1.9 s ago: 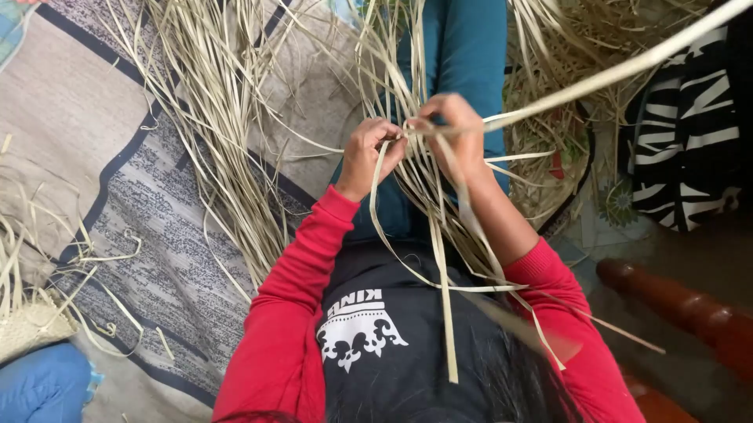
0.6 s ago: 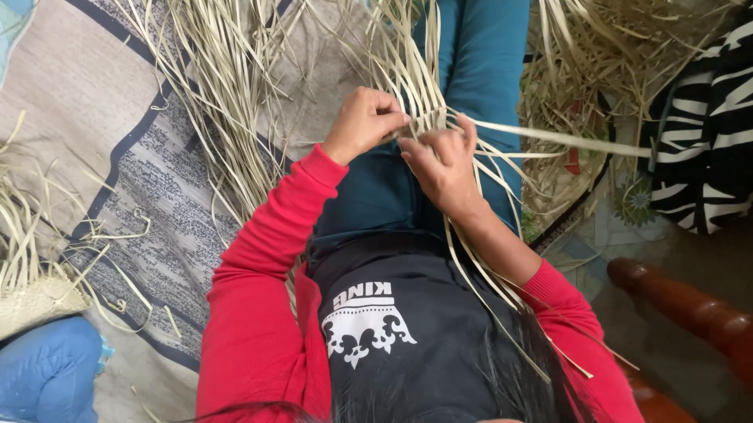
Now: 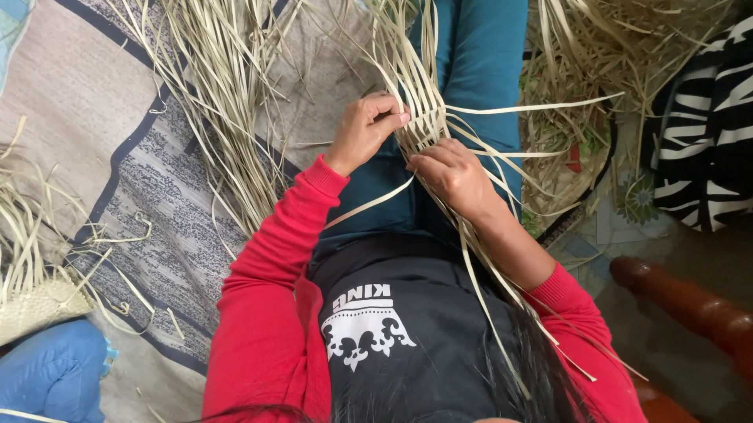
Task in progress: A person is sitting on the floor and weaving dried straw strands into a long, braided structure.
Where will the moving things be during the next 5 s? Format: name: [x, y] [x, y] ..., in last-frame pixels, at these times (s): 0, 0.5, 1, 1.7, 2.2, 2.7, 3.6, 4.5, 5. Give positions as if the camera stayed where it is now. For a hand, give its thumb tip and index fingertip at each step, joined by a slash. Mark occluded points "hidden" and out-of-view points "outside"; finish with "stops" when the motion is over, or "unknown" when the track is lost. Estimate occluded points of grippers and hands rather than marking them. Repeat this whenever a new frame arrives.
partly woven straw piece: [424, 121] [437, 123] [425, 130] [415, 129] [406, 138] [403, 133] [404, 126] stops
single straw strand: hidden hidden hidden hidden hidden outside [592, 117] outside outside
left hand: [409, 117]/[396, 130] [435, 127]/[416, 134] [428, 136]/[418, 141] [416, 126]/[394, 100] outside outside [468, 138]/[468, 134] [273, 15]/[287, 0] [376, 40]/[389, 38]
right hand: [412, 160]/[410, 162] [465, 228]/[473, 230] [585, 281]/[575, 270] [492, 185]/[491, 156] [461, 152]/[471, 142] [523, 137]/[516, 125] [488, 122]/[485, 131] outside [452, 33]/[441, 32]

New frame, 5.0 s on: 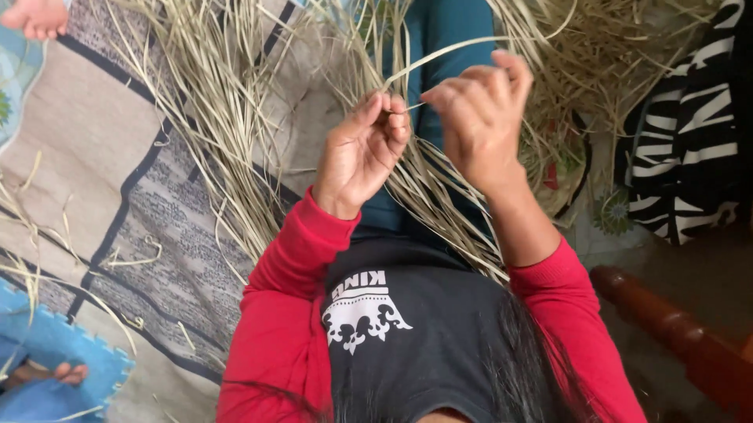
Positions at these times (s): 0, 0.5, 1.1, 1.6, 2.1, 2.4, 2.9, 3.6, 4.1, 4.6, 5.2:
single straw strand: [440, 53] [328, 104] [386, 147] [389, 148] hidden hidden hidden hidden hidden hidden hidden
left hand: [374, 102]/[384, 100] [367, 124]/[373, 131] [385, 150]/[374, 144] [381, 155]/[378, 154] [389, 155]/[380, 158] [393, 154]/[388, 155] [395, 152]/[391, 158] [394, 152]/[390, 160] [401, 157]/[399, 162] [408, 159]/[402, 164] [402, 158]/[397, 161]
right hand: [435, 94]/[426, 94] [482, 96]/[470, 103] [393, 146]/[402, 142] [393, 148]/[403, 146] [387, 157]/[396, 148] [399, 167]/[403, 167] [419, 161]/[405, 160] [402, 163]/[410, 158] [412, 162]/[415, 176] [429, 140]/[420, 139] [413, 171]/[418, 170]

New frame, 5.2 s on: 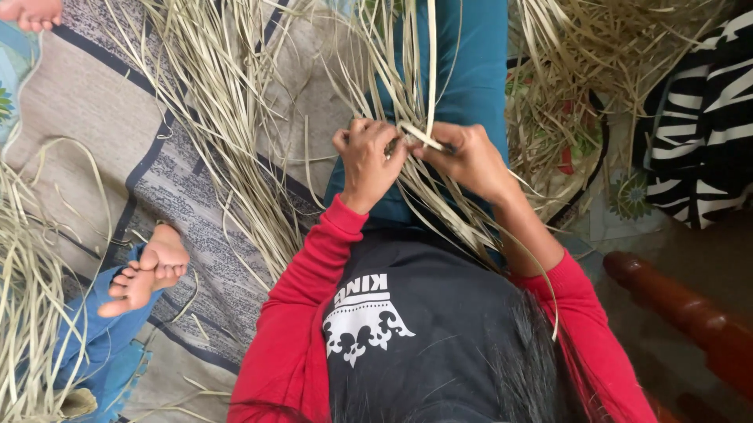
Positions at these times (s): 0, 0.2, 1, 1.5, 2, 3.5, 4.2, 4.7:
left hand: [406, 138]/[400, 142] [409, 137]/[403, 140] [413, 138]/[405, 147] [424, 141]/[411, 154] [409, 132]/[409, 131] [426, 138]/[410, 148] [421, 133]/[420, 134] [422, 135]/[420, 136]
right hand: [417, 157]/[423, 156] [416, 163]/[419, 158] [418, 149]/[427, 162] [418, 127]/[430, 126] [424, 155]/[432, 156] [424, 140]/[429, 129] [435, 161]/[438, 158] [433, 160]/[443, 163]

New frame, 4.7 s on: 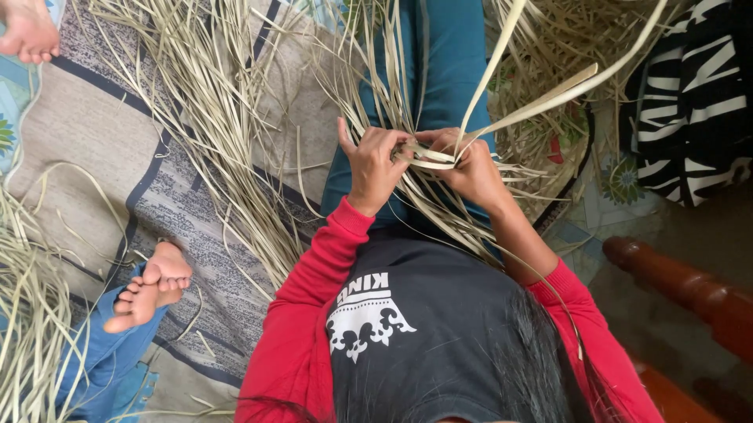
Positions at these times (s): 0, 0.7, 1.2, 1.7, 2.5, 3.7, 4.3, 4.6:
partly woven straw piece: [413, 153] [415, 156] [413, 148] [409, 154] [399, 155] [389, 153] [384, 158] [385, 159]
left hand: [410, 140]/[408, 141] [412, 136]/[408, 144] [412, 138]/[413, 136] [313, 70]/[341, 82] [379, 168]/[370, 166] [281, 133]/[286, 143] [367, 166]/[362, 167] [369, 165]/[356, 155]
right hand: [420, 162]/[430, 163] [461, 192]/[454, 167] [543, 202]/[592, 157] [525, 230]/[562, 191] [415, 158]/[415, 135] [511, 111]/[519, 113] [395, 168]/[388, 155] [375, 174]/[371, 157]

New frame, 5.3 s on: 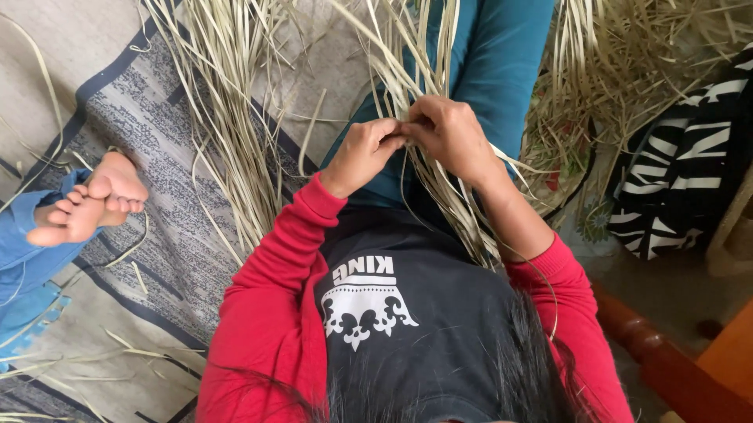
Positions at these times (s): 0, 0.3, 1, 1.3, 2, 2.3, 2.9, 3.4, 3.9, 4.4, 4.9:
partly woven straw piece: [415, 130] [420, 132] [428, 127] [429, 127] [430, 129] [429, 129] [432, 132] [433, 130] [437, 133] [438, 133] [431, 128]
left hand: [403, 141]/[407, 139] [405, 132]/[401, 135] [411, 129]/[407, 137] [416, 128]/[413, 134] [422, 126]/[412, 140] [420, 127]/[416, 136] [419, 125]/[414, 128] [423, 122]/[416, 127] [429, 128]/[414, 138] [362, 5]/[378, 20] [400, 144]/[408, 135]
right hand: [405, 132]/[411, 126] [411, 151]/[420, 152] [435, 137]/[439, 139] [417, 150]/[433, 150] [418, 125]/[415, 106] [415, 113]/[433, 122] [452, 124]/[455, 127] [429, 141]/[431, 142] [458, 130]/[449, 97] [480, 202]/[508, 160] [581, 253]/[562, 253]

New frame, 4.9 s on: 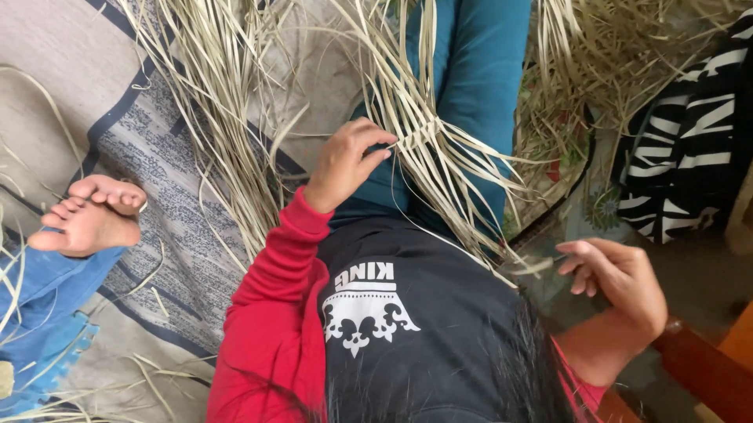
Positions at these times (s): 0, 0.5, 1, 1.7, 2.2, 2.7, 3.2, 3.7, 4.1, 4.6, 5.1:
partly woven straw piece: [418, 135] [420, 141] [413, 134] [415, 126] [419, 107] [429, 107] [428, 134] [427, 132] stops
single straw strand: hidden hidden hidden hidden hidden hidden hidden outside outside [573, 67] [412, 112]
left hand: [388, 153]/[395, 144] [398, 146]/[410, 142] [395, 133]/[386, 104] [376, 9]/outside outside [477, 129]/[481, 109] [473, 149]/[485, 136] [478, 148]/[483, 138] [478, 125]/[495, 105] [432, 136]/[438, 82] [397, 121]/[387, 123]
right hand: [582, 243]/[564, 246] [391, 197]/[405, 170] [409, 175]/[448, 121] [415, 180]/[450, 119] [407, 176]/[467, 96] outside outside outside outside [438, 130]/[428, 126] [426, 108]/[426, 107]

